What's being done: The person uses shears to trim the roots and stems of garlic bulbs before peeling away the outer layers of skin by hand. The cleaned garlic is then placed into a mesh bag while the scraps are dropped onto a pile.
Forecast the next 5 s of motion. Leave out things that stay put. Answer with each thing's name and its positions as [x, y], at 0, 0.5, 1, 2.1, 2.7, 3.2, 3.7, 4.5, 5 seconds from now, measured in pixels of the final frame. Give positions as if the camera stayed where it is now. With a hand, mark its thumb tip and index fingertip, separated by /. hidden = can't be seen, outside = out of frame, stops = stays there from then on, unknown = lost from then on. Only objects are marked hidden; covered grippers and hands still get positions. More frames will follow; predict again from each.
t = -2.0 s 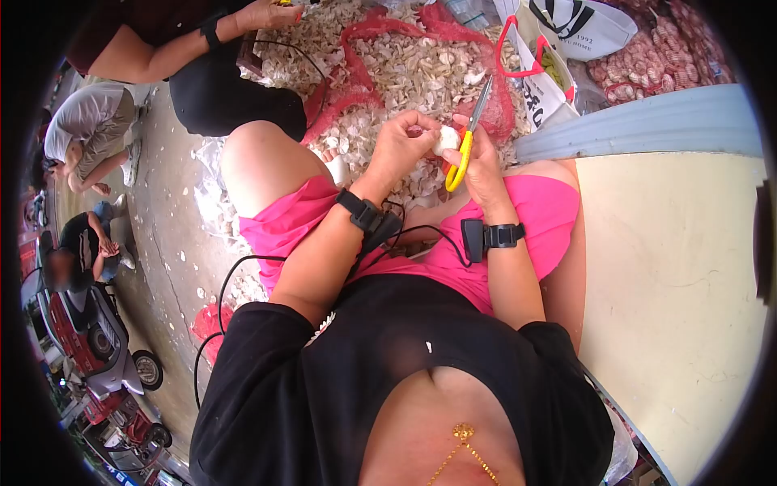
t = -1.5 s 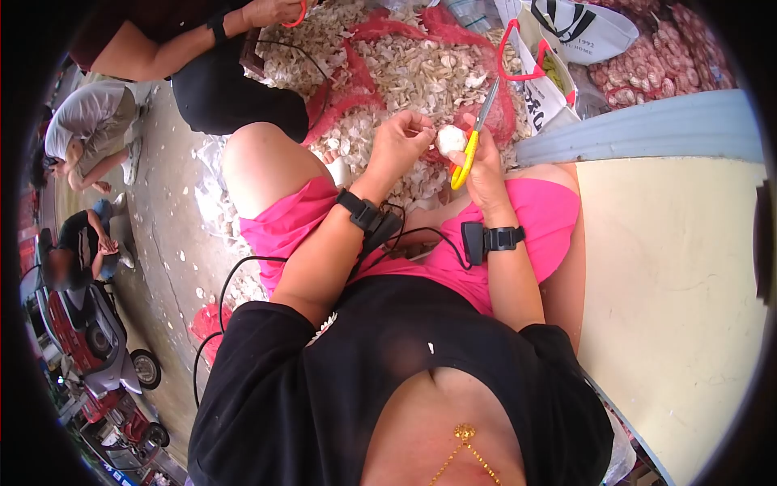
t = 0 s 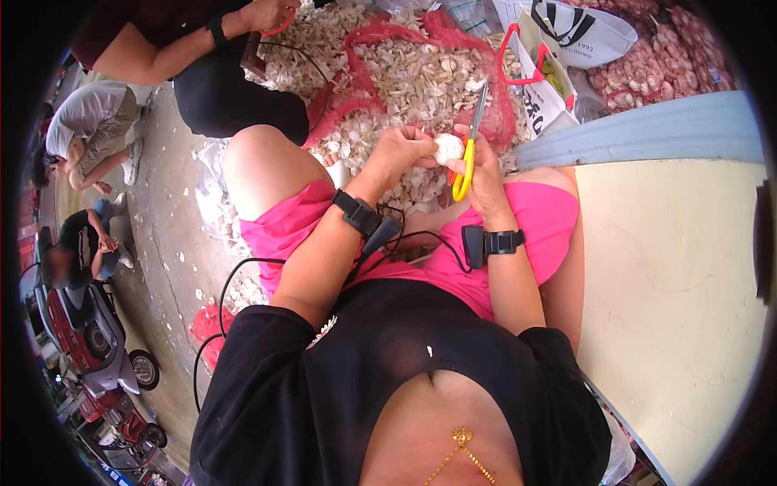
yellow and orange handled shears: [470, 142] [475, 141] [471, 144] [462, 147] [480, 144] [475, 143] [497, 86] [473, 30] [469, 19]
white peeled garlic bulb: [448, 148] [449, 148] [445, 152] [444, 150] [448, 148] [448, 152] [462, 102] [449, 15] [438, 8]
left hand: [434, 145]/[433, 144] [438, 148]/[435, 146] [436, 150]/[432, 148] [442, 153]/[439, 140] [429, 140]/[431, 137] [441, 152]/[440, 141] [448, 88]/[446, 85] [432, 19]/[428, 11] [448, 16]/outside
right hand: [450, 161]/[458, 127] [455, 158]/[458, 129] [450, 165]/[452, 131] [443, 163]/[450, 136] [460, 155]/[461, 133] [458, 159]/[457, 138] [488, 109]/[468, 81] [472, 22]/[455, 21] [442, 25]/[459, 2]

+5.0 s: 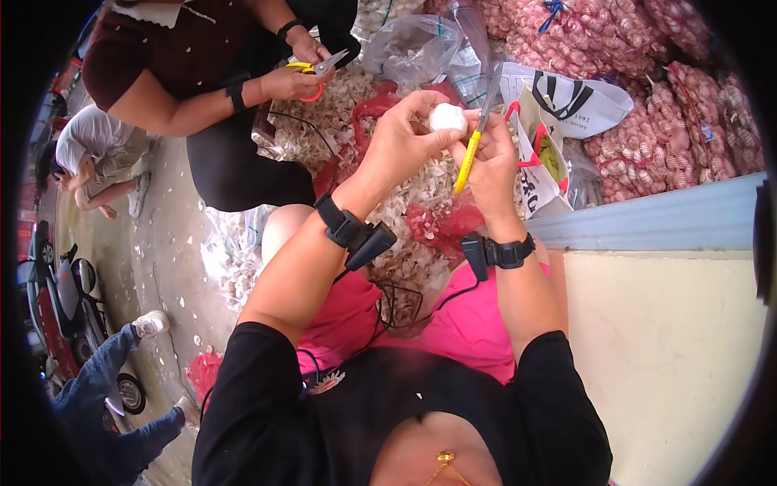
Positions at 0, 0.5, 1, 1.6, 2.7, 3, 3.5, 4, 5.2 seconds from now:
yellow and orange handled shears: [476, 134] [494, 137] [495, 142] [493, 143] [491, 139] [483, 144] [492, 140] [492, 139] [485, 142]
white peeled garlic bulb: [448, 120] [451, 132] [445, 141] [444, 147] [449, 150] [446, 149] stops
left hand: [457, 132]/[448, 104] [452, 129]/[455, 117] [448, 145]/[451, 127] [448, 151]/[453, 132] [448, 152]/[455, 134] [445, 150]/[450, 131] [441, 142]/[448, 125] [445, 142]/[448, 127] [447, 151]/[446, 131]
right hand: [450, 140]/[468, 113] [468, 143]/[480, 125] [470, 148]/[479, 131] [471, 151]/[476, 135] [467, 150]/[478, 132] [463, 150]/[476, 131] [469, 148]/[479, 130] [467, 148]/[477, 129] [462, 151]/[473, 135]

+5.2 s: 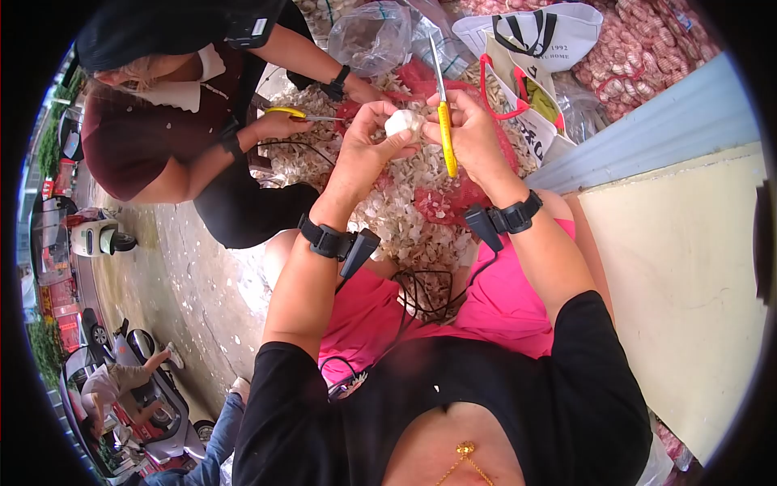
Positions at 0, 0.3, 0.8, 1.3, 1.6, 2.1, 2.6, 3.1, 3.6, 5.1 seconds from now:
yellow and orange handled shears: [443, 107] [455, 104] [467, 106] [476, 102] [468, 104] [463, 104] [469, 102] [469, 101] [471, 102] [433, 156]
white peeled garlic bulb: [403, 126] [407, 125] [420, 129] [423, 123] [422, 122] [421, 122] [420, 125] [418, 123] [416, 123] [362, 123]
left hand: [405, 130]/[399, 112] [395, 124]/[404, 111] [410, 127]/[415, 111] [413, 124]/[421, 110] [411, 122]/[416, 107] [413, 124]/[417, 108] [414, 128]/[417, 110] [414, 127]/[416, 110] [411, 126]/[414, 110] [339, 105]/[378, 119]
right hand: [422, 125]/[429, 105] [436, 124]/[441, 101] [443, 120]/[452, 98] [451, 115]/[462, 94] [444, 119]/[453, 96] [441, 119]/[450, 97] [447, 117]/[457, 95] [449, 115]/[460, 94] [450, 114]/[460, 91] [419, 175]/[430, 135]

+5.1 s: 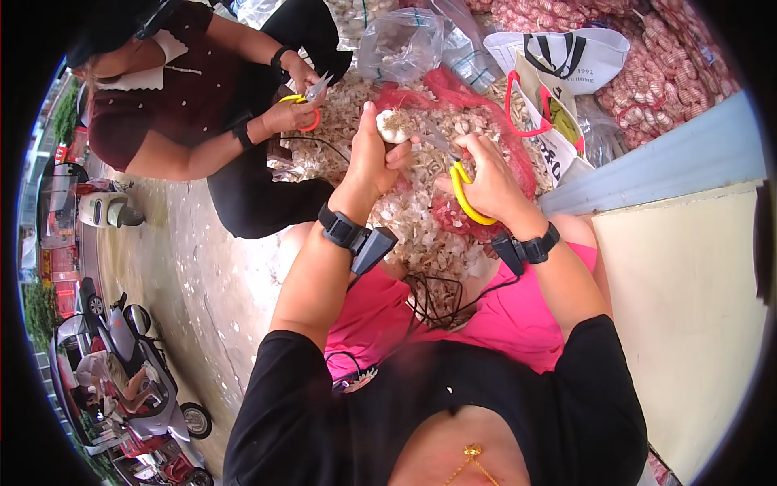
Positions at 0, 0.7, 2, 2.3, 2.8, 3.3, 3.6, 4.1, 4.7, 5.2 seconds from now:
yellow and orange handled shears: [459, 165] [459, 167] [460, 167] [473, 157] [484, 149] [485, 168] [479, 168] [471, 174] stops
white peeled garlic bulb: [393, 125] [404, 135] [418, 121] [421, 133] [446, 159] [409, 150] [408, 153] [417, 158] [415, 141] [419, 142]
left hand: [372, 104]/[410, 123] [385, 110]/[415, 128] [397, 104]/[416, 111] [392, 109]/[427, 124] [434, 119]/[461, 161] [406, 119]/[428, 151] [403, 124]/[424, 155] [414, 132]/[434, 164] [401, 116]/[428, 143] [401, 115]/[428, 142]
right hand: [443, 182]/[459, 145] [448, 179]/[458, 146] [445, 178]/[461, 162] [450, 166]/[471, 144] [464, 159]/[477, 137] [477, 175]/[483, 151] [475, 176]/[477, 153] [463, 187]/[466, 161] [455, 184]/[468, 161] [456, 184]/[467, 158]

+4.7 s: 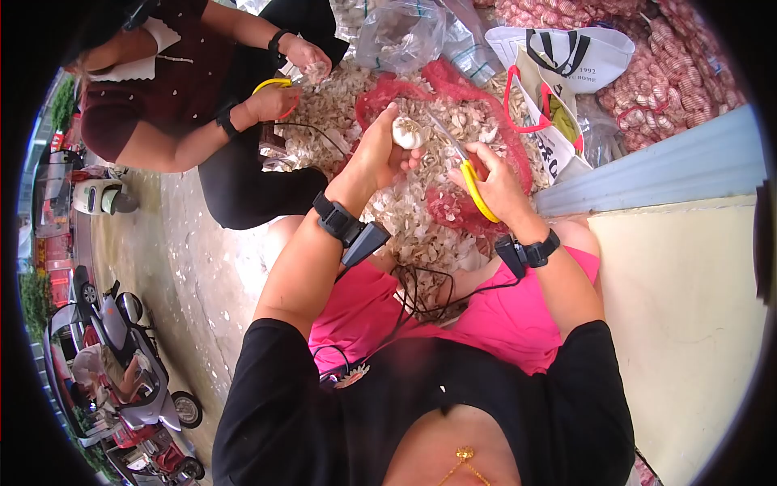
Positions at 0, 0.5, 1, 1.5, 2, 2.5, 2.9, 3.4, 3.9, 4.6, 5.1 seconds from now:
yellow and orange handled shears: [466, 164] [462, 166] [462, 165] [459, 165] [462, 165] [457, 164] [460, 162] [471, 152] [482, 148] outside outside
white peeled garlic bulb: [409, 132] [413, 134] [408, 134] [407, 127] [411, 126] [409, 123] [412, 117] [417, 114] [326, 123] [267, 322] hidden
left hand: [396, 107]/[422, 135] [396, 106]/[423, 134] [393, 107]/[422, 135] [391, 103]/[418, 125] [394, 106]/[418, 127] [389, 104]/[417, 117] [397, 101]/[413, 109] [397, 100]/[421, 105] [309, 79]/[349, 101] [258, 306]/[270, 304] [239, 262]/[249, 258]
right hand: [449, 178]/[463, 155] [450, 178]/[462, 152] [455, 174]/[462, 149] [447, 179]/[458, 152] [451, 177]/[463, 151] [452, 176]/[461, 151] [445, 175]/[463, 150] [452, 168]/[466, 155] [464, 149]/[468, 147] outside outside

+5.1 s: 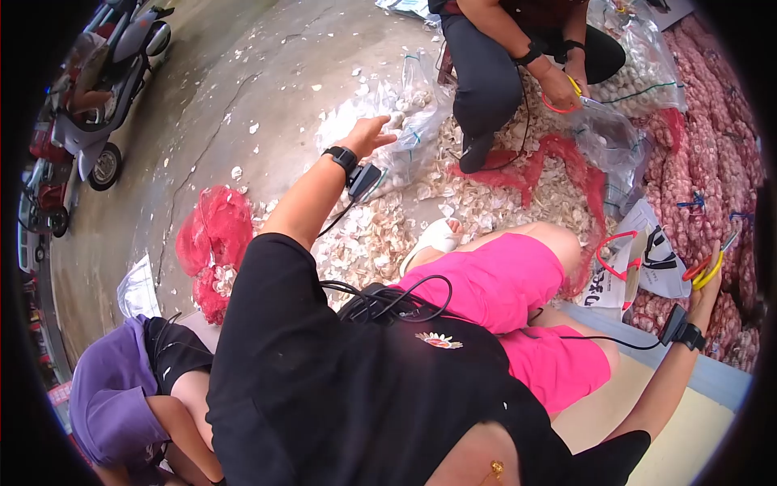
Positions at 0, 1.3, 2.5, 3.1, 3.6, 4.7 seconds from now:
yellow and orange handled shears: [716, 259] [562, 295] [576, 260] [587, 250] [586, 240] [586, 234]
left hand: [387, 114]/[387, 120] [558, 228]/[561, 219] [587, 217]/[580, 207] [591, 209]/[589, 198] [590, 203]/[595, 191] [585, 211]/[586, 201]
right hand: [716, 247]/[713, 242] [559, 287]/[565, 293] [573, 252]/[578, 253] [582, 248]/[588, 239] [582, 237]/[587, 231] [583, 230]/[589, 228]

